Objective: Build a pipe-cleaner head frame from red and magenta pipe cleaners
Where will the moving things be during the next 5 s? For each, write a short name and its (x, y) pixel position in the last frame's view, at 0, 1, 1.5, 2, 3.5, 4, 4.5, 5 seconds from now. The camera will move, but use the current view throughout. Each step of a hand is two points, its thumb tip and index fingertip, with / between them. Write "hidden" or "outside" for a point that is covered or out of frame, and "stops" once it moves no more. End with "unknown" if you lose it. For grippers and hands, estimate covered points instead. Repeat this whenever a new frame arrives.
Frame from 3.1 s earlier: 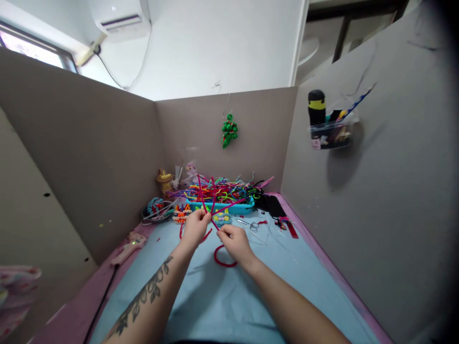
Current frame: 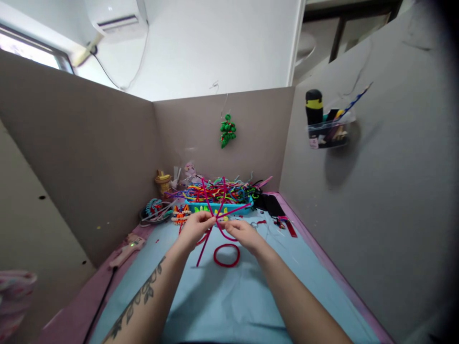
magenta pipe-cleaner star frame: (216, 219) (219, 221) (221, 225) (221, 225) (221, 225) (226, 227) (233, 213) (212, 225)
left hand: (217, 217)/(211, 222) (219, 221)/(216, 226) (223, 229)/(220, 227) (225, 229)/(222, 226) (221, 222)/(219, 225) (216, 234)/(213, 240) (182, 213)/(184, 210) (212, 226)/(212, 228)
right hand: (224, 226)/(220, 230) (221, 228)/(222, 229) (224, 226)/(225, 229) (226, 226)/(224, 229) (224, 223)/(225, 230) (226, 223)/(233, 232) (233, 211)/(236, 217) (212, 228)/(215, 227)

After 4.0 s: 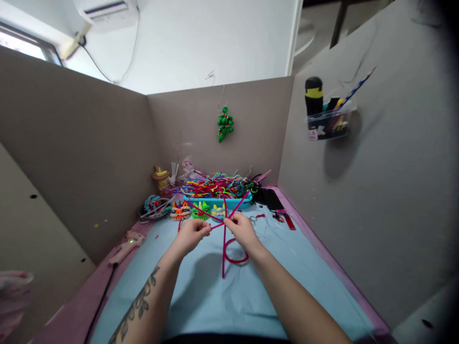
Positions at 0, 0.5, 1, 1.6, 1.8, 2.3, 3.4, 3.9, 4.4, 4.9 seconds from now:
magenta pipe-cleaner star frame: (224, 222) (231, 208) (210, 221) (198, 217) (189, 213) (173, 208) (216, 232) (218, 237) (216, 222) (219, 222)
left hand: (215, 229)/(211, 235) (180, 209)/(182, 206) (210, 221)/(210, 223) (196, 214)/(196, 217) (190, 211)/(191, 213) (176, 205)/(177, 209) (217, 233)/(212, 232) (218, 236)/(213, 235) (216, 223)/(211, 222) (219, 225)/(216, 224)
right hand: (225, 218)/(231, 226) (231, 206)/(235, 212) (211, 224)/(214, 222) (215, 232)/(214, 233) (216, 232)/(216, 234) (219, 238)/(220, 242) (221, 226)/(222, 224) (228, 224)/(237, 216) (218, 223)/(218, 222) (220, 221)/(220, 223)

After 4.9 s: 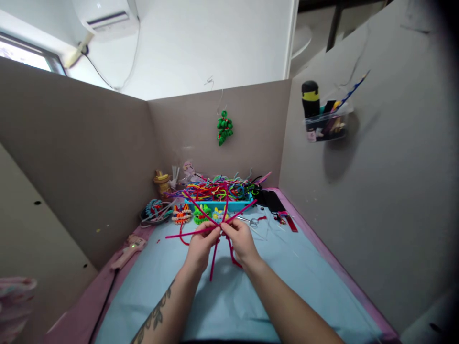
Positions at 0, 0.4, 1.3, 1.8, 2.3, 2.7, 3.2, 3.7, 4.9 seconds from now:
magenta pipe-cleaner star frame: (220, 226) (218, 225) (197, 223) (204, 224) (204, 224) (205, 227) (203, 226) (204, 233) (204, 239)
left hand: (220, 228)/(217, 227) (218, 226)/(214, 225) (198, 225)/(195, 224) (205, 226)/(203, 225) (204, 226)/(205, 227) (204, 228)/(205, 228) (204, 227)/(204, 229) (206, 236)/(203, 241) (206, 248)/(210, 238)
right hand: (221, 224)/(221, 227) (220, 223)/(223, 222) (197, 221)/(201, 223) (205, 222)/(207, 224) (205, 222)/(206, 223) (205, 224)/(207, 226) (204, 225)/(205, 228) (206, 231)/(203, 237) (205, 235)/(204, 239)

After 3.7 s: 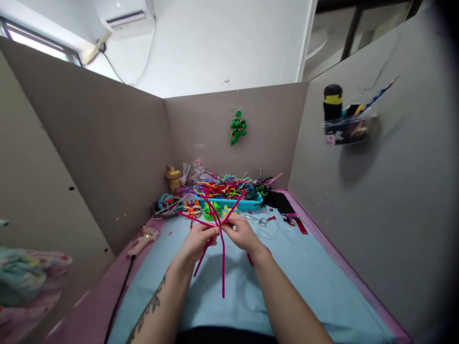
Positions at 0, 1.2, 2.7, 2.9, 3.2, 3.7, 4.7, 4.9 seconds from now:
magenta pipe-cleaner star frame: (219, 226) (218, 232) (216, 231) (216, 229) (219, 227) (223, 224) (228, 218) (228, 218)
left hand: (221, 229)/(219, 234) (222, 240)/(225, 232) (221, 234)/(214, 229) (218, 232)/(212, 226) (219, 230)/(213, 223) (207, 232)/(207, 233) (201, 221)/(198, 220) (203, 224)/(199, 219)
right hand: (222, 225)/(219, 230) (219, 229)/(218, 232) (216, 230)/(216, 231) (216, 228)/(217, 230) (218, 225)/(220, 228) (223, 222)/(226, 226) (229, 215)/(229, 218) (229, 215)/(230, 218)

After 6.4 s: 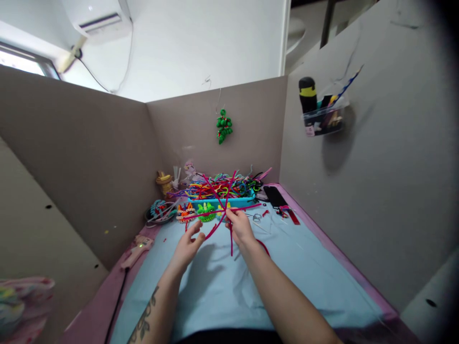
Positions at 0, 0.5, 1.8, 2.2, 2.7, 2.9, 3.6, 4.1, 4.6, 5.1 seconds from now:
magenta pipe-cleaner star frame: (226, 210) (229, 209) (200, 211) (203, 211) (200, 211) (195, 211) (213, 221) (214, 224) (211, 221) (211, 221)
left hand: (207, 232)/(206, 224) (218, 225)/(218, 220) (202, 212)/(202, 219) (205, 213)/(204, 219) (202, 210)/(201, 216) (197, 211)/(195, 216) (213, 222)/(212, 226) (214, 224)/(214, 232) (211, 222)/(211, 225) (212, 220)/(213, 223)
right hand: (226, 209)/(228, 211) (228, 207)/(231, 209) (176, 251)/(173, 247) (179, 251)/(180, 244) (178, 256)/(176, 249) (171, 260)/(171, 250) (227, 210)/(228, 212) (231, 208)/(230, 210) (213, 225)/(215, 229) (213, 225)/(214, 225)

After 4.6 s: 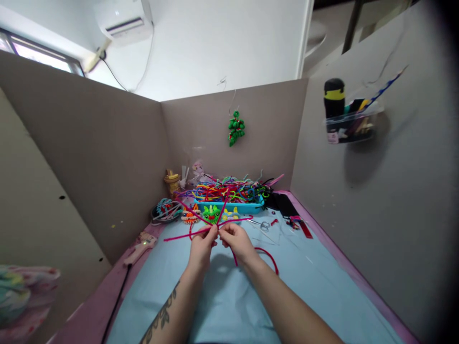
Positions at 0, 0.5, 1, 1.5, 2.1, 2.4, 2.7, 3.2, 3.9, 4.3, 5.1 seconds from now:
magenta pipe-cleaner star frame: (217, 226) (217, 226) (223, 229) (223, 229) (229, 226) (229, 228) (227, 229) (228, 231) (229, 232) (229, 234) (225, 224)
left hand: (217, 226)/(217, 229) (218, 225)/(219, 228) (227, 231)/(221, 225) (226, 234)/(218, 225) (220, 228)/(224, 227) (222, 230)/(223, 232) (222, 231)/(224, 234) (223, 232)/(226, 235) (225, 232)/(227, 238) (226, 235)/(229, 240) (221, 227)/(223, 232)
right hand: (219, 230)/(221, 235) (219, 230)/(220, 230) (225, 224)/(225, 230) (224, 224)/(225, 230) (229, 225)/(228, 226) (230, 226)/(231, 229) (229, 229)/(232, 232) (229, 232)/(231, 234) (230, 230)/(230, 233) (229, 233)/(233, 239) (226, 228)/(225, 229)

